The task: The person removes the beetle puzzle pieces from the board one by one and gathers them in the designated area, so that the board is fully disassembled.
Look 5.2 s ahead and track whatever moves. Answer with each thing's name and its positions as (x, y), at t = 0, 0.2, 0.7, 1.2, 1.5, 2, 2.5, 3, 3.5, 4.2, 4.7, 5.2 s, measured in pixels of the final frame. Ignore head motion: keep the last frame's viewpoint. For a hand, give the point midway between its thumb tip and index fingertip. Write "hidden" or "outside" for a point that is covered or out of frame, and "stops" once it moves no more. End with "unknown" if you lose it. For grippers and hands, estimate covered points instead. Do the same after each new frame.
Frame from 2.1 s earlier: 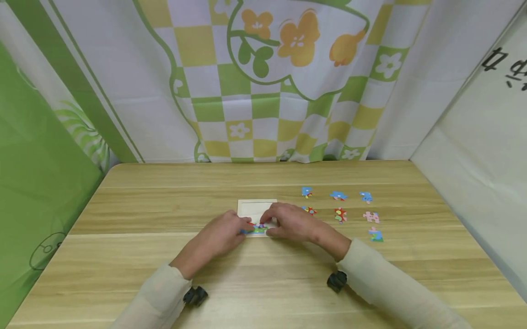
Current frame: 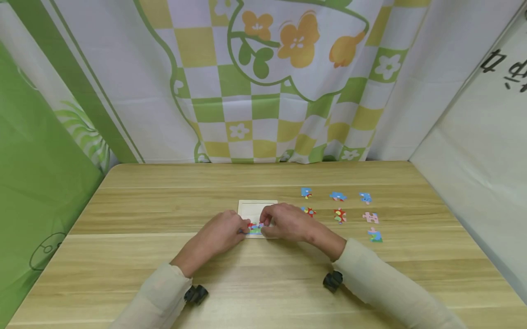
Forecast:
green and blue edge puzzle piece: (257, 229) (257, 230) (258, 231) (263, 229) (276, 226) (305, 223) (329, 231) (340, 236) stops
right hand: (268, 226) (267, 223) (269, 224) (273, 221) (287, 218) (315, 215) (337, 224) (346, 228) (347, 228) (341, 224) (308, 220) (276, 223)

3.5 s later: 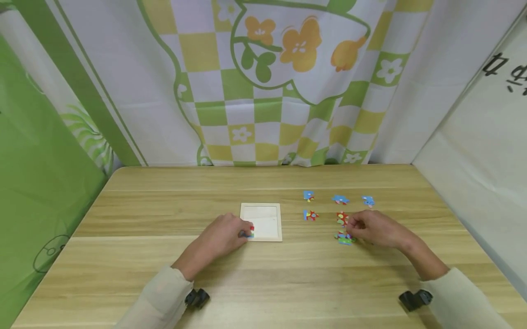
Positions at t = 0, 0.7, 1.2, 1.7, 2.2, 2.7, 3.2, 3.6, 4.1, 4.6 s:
right hand: (350, 231) (343, 227) (311, 223) (278, 226) (262, 229) (258, 230) (258, 230) (258, 231) (257, 230) (257, 225)

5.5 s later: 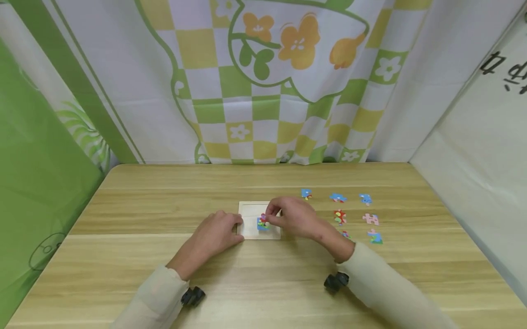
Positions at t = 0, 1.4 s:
blue, green and red corner puzzle piece: (263, 224) (307, 231)
right hand: (271, 218) (314, 225)

